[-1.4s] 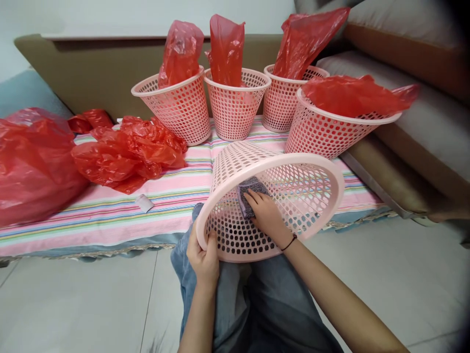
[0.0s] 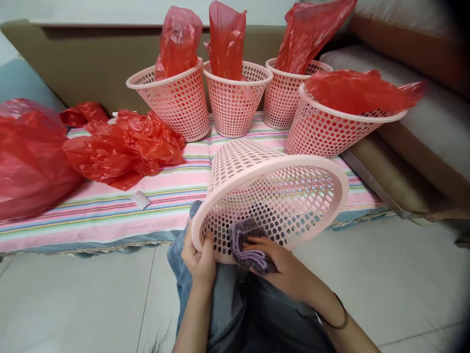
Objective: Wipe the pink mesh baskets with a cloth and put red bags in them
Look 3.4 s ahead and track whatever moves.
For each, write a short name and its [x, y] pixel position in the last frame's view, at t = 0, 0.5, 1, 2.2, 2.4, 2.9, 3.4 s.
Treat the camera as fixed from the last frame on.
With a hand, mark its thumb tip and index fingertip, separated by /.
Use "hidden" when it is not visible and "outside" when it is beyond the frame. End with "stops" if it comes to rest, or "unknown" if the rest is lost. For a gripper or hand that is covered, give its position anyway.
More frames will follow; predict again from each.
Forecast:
pink mesh basket: [266, 200] [263, 200] [263, 204] [263, 210] [265, 226] [269, 246] [261, 227]
grey and purple cleaning cloth: [250, 246] [256, 177] [239, 186] [279, 329] [314, 335] [305, 292] [297, 279]
left hand: [208, 231]/[197, 219] [208, 230]/[199, 216] [206, 231]/[198, 219] [207, 228]/[195, 207] [207, 235]/[199, 208] [213, 242]/[208, 211] [210, 267]/[191, 249]
right hand: [255, 264]/[242, 246] [254, 184]/[250, 165] [236, 200]/[234, 191] [293, 341]/[280, 307] [358, 340]/[316, 296] [330, 284]/[310, 263] [320, 274]/[302, 257]

